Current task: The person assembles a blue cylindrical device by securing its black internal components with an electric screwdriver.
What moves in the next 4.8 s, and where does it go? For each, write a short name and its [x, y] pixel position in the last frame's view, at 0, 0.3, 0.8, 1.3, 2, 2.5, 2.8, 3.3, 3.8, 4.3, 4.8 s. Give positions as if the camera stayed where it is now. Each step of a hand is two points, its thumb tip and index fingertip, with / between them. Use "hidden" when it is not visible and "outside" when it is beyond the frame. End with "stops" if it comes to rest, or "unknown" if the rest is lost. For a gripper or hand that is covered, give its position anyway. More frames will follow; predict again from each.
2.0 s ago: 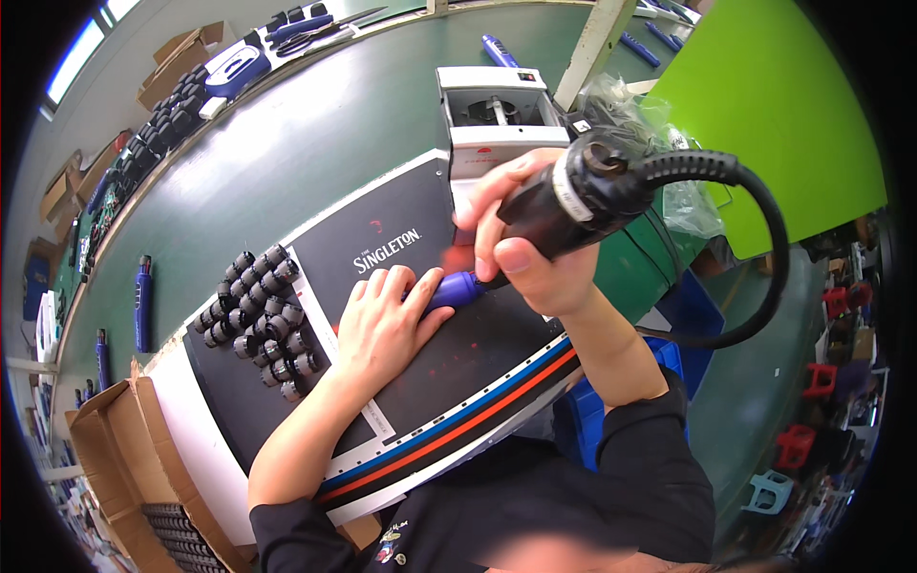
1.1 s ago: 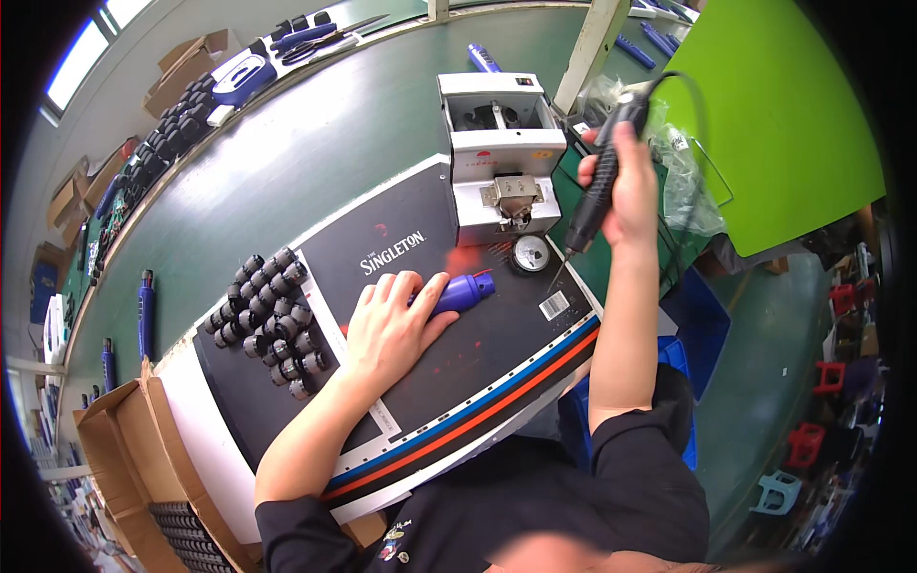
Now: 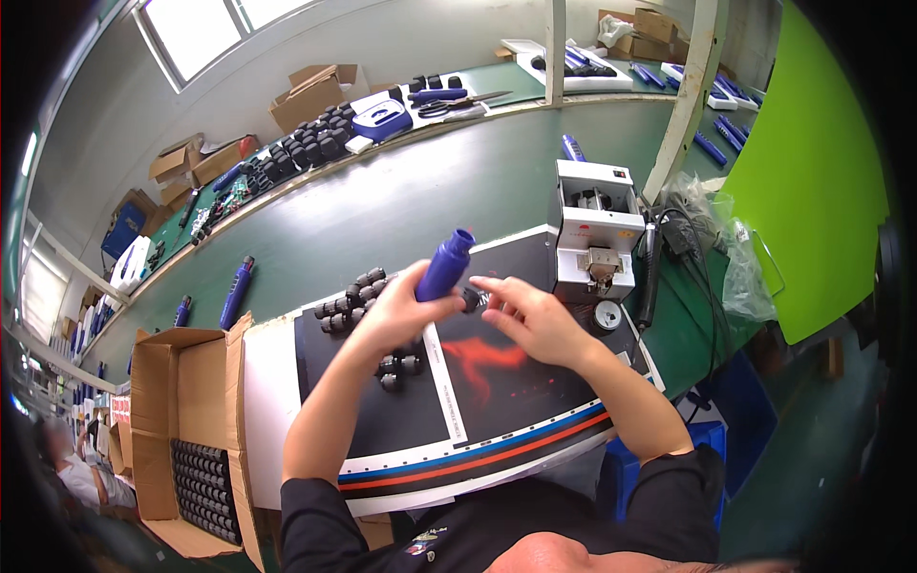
black electric screwdriver: [649, 279] [649, 279] [649, 279] [649, 279] [649, 279] [649, 279] [649, 279] [652, 263] [713, 260] [680, 209] [666, 209]
blue cylindrical device: [443, 272] [457, 295] [458, 307] [466, 326] [474, 333] [467, 302] [332, 230] [281, 276] stops
blue cylindrical device: [572, 148] [572, 148] [572, 148] [572, 148] [572, 148] [572, 148] [572, 148] [531, 157] [535, 199] [559, 329] [557, 323]
black round cap: [471, 299] [503, 288] [508, 296] [514, 314] [520, 319] [505, 275] [339, 202] [294, 240] stops
left hand: [462, 303]/[453, 279] [474, 330]/[456, 282] [459, 338]/[458, 286] [460, 354]/[462, 320] [462, 349]/[480, 318] [476, 333]/[459, 287] [331, 238]/[304, 232] [537, 192]/[530, 171] [486, 227]/[466, 221] [538, 365]/[534, 326] [538, 364]/[546, 329]
right hand: [489, 318]/[477, 288] [511, 314]/[505, 286] [515, 312]/[513, 306] [517, 294]/[535, 340] [530, 295]/[518, 326] [547, 271]/[530, 313] [669, 221]/[669, 223] [643, 261]/[660, 256] [761, 242]/[732, 212] [666, 219]/[693, 154] [657, 208]/[672, 158]

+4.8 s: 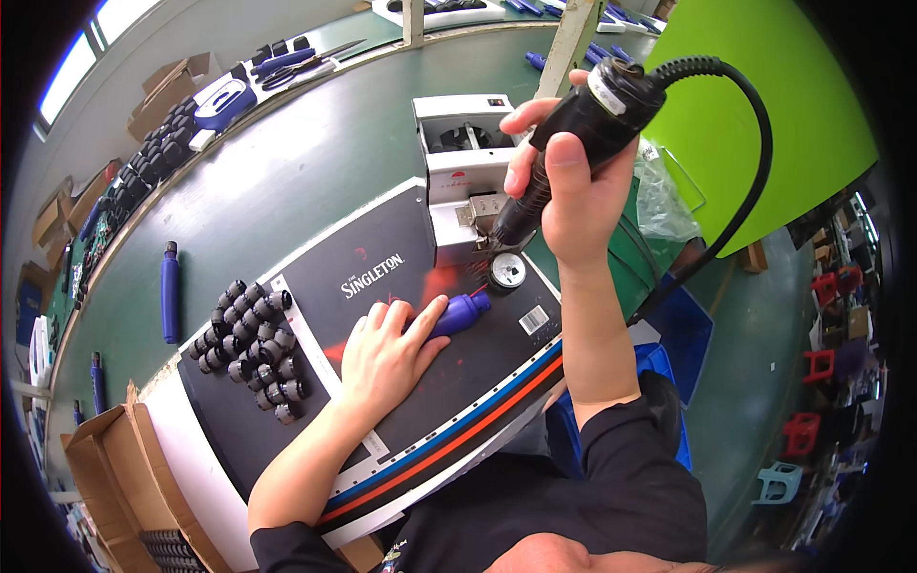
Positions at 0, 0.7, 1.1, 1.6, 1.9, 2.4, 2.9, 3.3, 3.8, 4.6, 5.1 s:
black electric screwdriver: [576, 136] [531, 182] [513, 198] [597, 181] [543, 209] [545, 214] stops
blue cylindrical device: [444, 318] [429, 308] [419, 312] [432, 324] [450, 319] [408, 318] [148, 324] [237, 320] [370, 324] [360, 338] [364, 349]
black round cap: hidden hidden hidden hidden hidden hidden [269, 307] [398, 273] [443, 301] [427, 316] [428, 337]
left hand: [441, 343]/[439, 301] [434, 321]/[428, 287] [432, 321]/[428, 286] [439, 337]/[434, 290] [437, 339]/[433, 293] [429, 328]/[418, 284] [165, 297]/[208, 268] [322, 305]/[301, 249] [359, 344]/[374, 294] [360, 350]/[362, 314] [365, 368]/[370, 330]
right hand: [562, 136]/[573, 69] [500, 208]/[502, 126] [481, 233]/[473, 153] [628, 121]/[606, 124] [535, 180]/[554, 170] [530, 178]/[536, 165] [296, 308]/[280, 281] [425, 283]/[409, 248] [445, 320]/[431, 285] [424, 318]/[430, 301] [427, 359]/[433, 326]

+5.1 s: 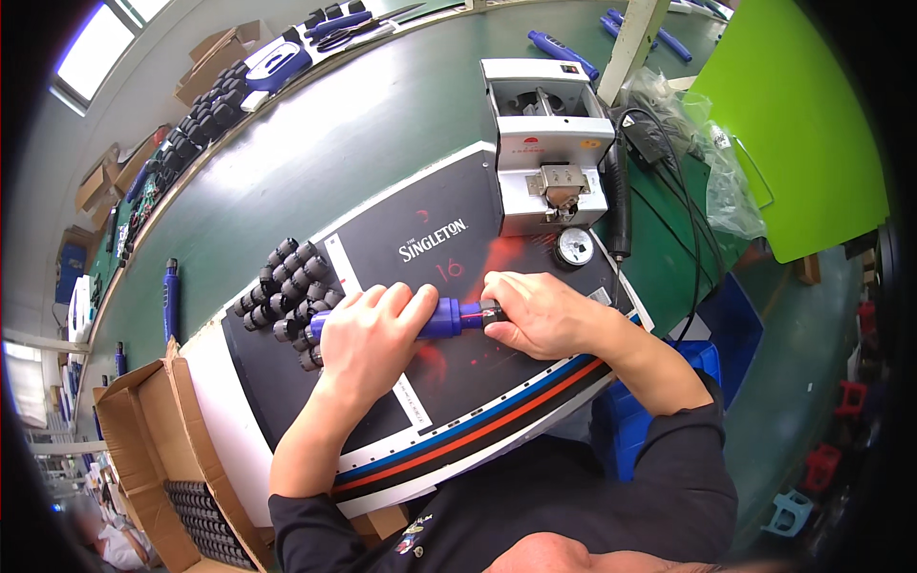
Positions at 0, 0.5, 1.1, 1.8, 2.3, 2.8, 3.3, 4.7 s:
black electric screwdriver: [619, 201] [619, 201] [619, 201] [619, 201] [619, 201] [619, 201] [619, 201] [638, 184]
blue cylindrical device: [421, 319] [402, 338] [470, 352] [204, 233] [169, 289] stops
blue cylindrical device: [562, 53] [562, 53] [562, 53] [562, 53] [562, 53] [562, 53] [562, 53] [436, 81]
black round cap: [491, 312] [481, 326] [520, 343] [204, 207] [169, 243] stops
bunch of black round caps: [291, 294] [291, 294] [291, 294] [291, 294] [309, 306] [358, 269] [392, 284] [367, 274]
left hand: [418, 335]/[427, 297] [433, 333]/[437, 294] [492, 375]/[490, 336] [236, 232]/[219, 224] [292, 270]/[292, 237] [361, 261]/[359, 226] [381, 324]/[371, 271] [422, 112]/[409, 101]
right hand: [484, 332]/[493, 298] [488, 332]/[496, 299] [569, 295]/[504, 297] [578, 217]/[510, 223] [400, 416]/[343, 407] [404, 358]/[388, 349] [469, 380]/[448, 364] [628, 146]/[626, 139]

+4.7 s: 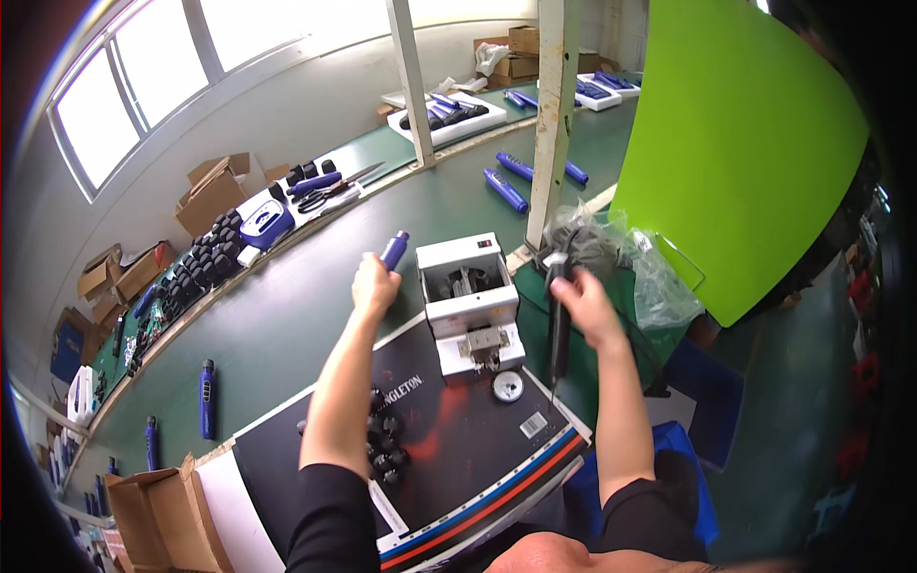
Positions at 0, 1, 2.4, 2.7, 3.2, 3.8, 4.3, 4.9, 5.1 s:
black electric screwdriver: [559, 318] [507, 308] [501, 302] [506, 300] [550, 346] [552, 359] [548, 379] [546, 406] [550, 402]
blue cylindrical device: [391, 256] [466, 442] [455, 421] [458, 429] stops
left hand: [388, 273]/[377, 263] [470, 458]/[470, 427] [452, 438]/[455, 409] [457, 442]/[457, 415] [454, 443]/[453, 417] [460, 450]/[469, 423] stops
right hand: [554, 282]/[556, 273] [489, 298]/[505, 248] [476, 285]/[489, 260] [481, 283]/[492, 262] [539, 355]/[540, 290] [530, 379]/[534, 310] [508, 401]/[531, 339] [506, 448]/[523, 372] [513, 443]/[525, 366]

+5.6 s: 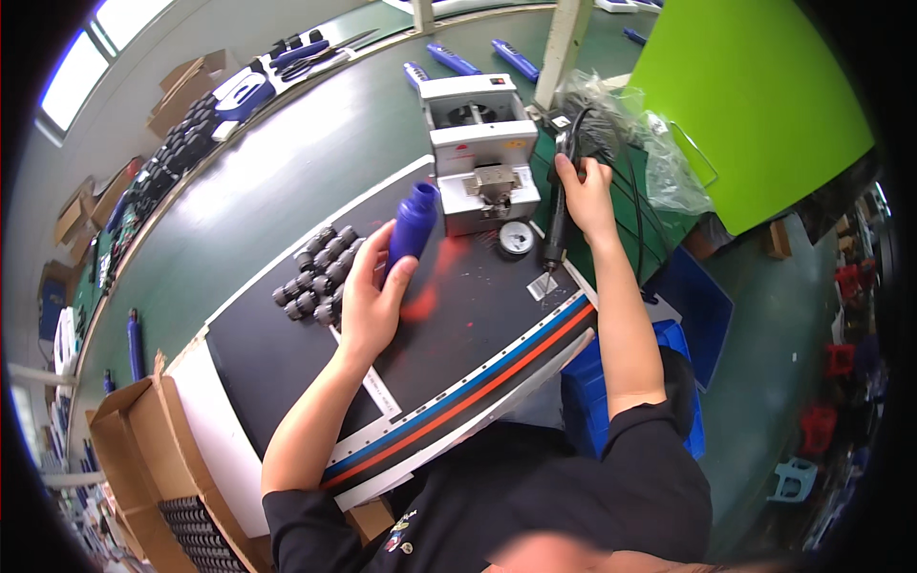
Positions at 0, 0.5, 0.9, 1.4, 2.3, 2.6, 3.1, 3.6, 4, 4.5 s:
black electric screwdriver: [559, 201] [552, 211] [552, 211] [552, 211] [552, 211] [552, 211] [552, 211] [557, 214] [613, 205] [610, 103]
blue cylindrical device: [410, 236] [311, 284] [320, 298] [342, 301] [339, 315] [340, 323] [303, 261] [203, 254] stops
blue cylindrical device: [415, 74] [415, 74] [415, 74] [415, 74] [415, 74] [415, 74] [415, 74] [415, 74] [333, 132] [461, 308]
black round cap: hidden [368, 315] [375, 290] [379, 265] [363, 284] [372, 295] [335, 217] [207, 212] stops
left hand: [411, 261]/[395, 227] [314, 280]/[322, 258] [348, 309]/[340, 273] [358, 328]/[348, 286] [358, 341]/[355, 287] [360, 346]/[353, 294] [348, 283]/[312, 245] [289, 172]/[267, 159] [346, 155]/[332, 153] [455, 340]/[440, 302]
right hand: [557, 160]/[574, 164] [410, 329]/[393, 310] [421, 304]/[401, 271] [425, 282]/[416, 251] [420, 307]/[406, 280] [420, 316]/[406, 290] [442, 290]/[434, 232] [554, 190]/[574, 174] [632, 174]/[609, 162] [582, 108]/[604, 41]

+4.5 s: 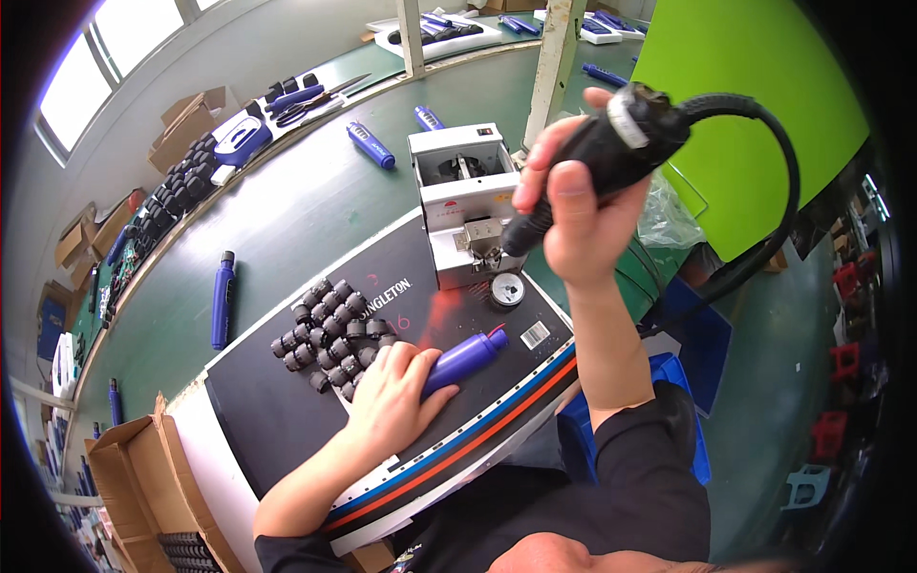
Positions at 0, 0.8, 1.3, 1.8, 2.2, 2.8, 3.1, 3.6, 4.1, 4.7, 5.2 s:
black electric screwdriver: [595, 158] [576, 186] [527, 232] [562, 236] [566, 249] [552, 259] stops
blue cylindrical device: [454, 364] [441, 334] [443, 336] [439, 353] [359, 329] [317, 315] [321, 348] [345, 347] [348, 348] [349, 361] [203, 292]
black round cap: hidden hidden hidden hidden hidden [443, 292] [408, 325] [422, 319] [424, 324] [424, 332] [211, 263]
left hand: [451, 390]/[435, 353] [439, 366]/[437, 326] [442, 369]/[440, 325] [433, 377]/[439, 332] [370, 329]/[364, 297] [366, 315]/[359, 293] [371, 345]/[368, 319] [375, 366]/[362, 318] [379, 370]/[367, 320] [396, 375]/[372, 330] [223, 304]/[202, 304]
right hand: [566, 166]/[588, 90] [550, 197]/[573, 122] [481, 259]/[503, 184] [558, 248]/[557, 175] [554, 220]/[572, 212] [445, 308]/[425, 279] [424, 351]/[396, 315] [431, 338]/[418, 304] [430, 340]/[421, 310] [427, 351]/[411, 322] [563, 230]/[574, 194]

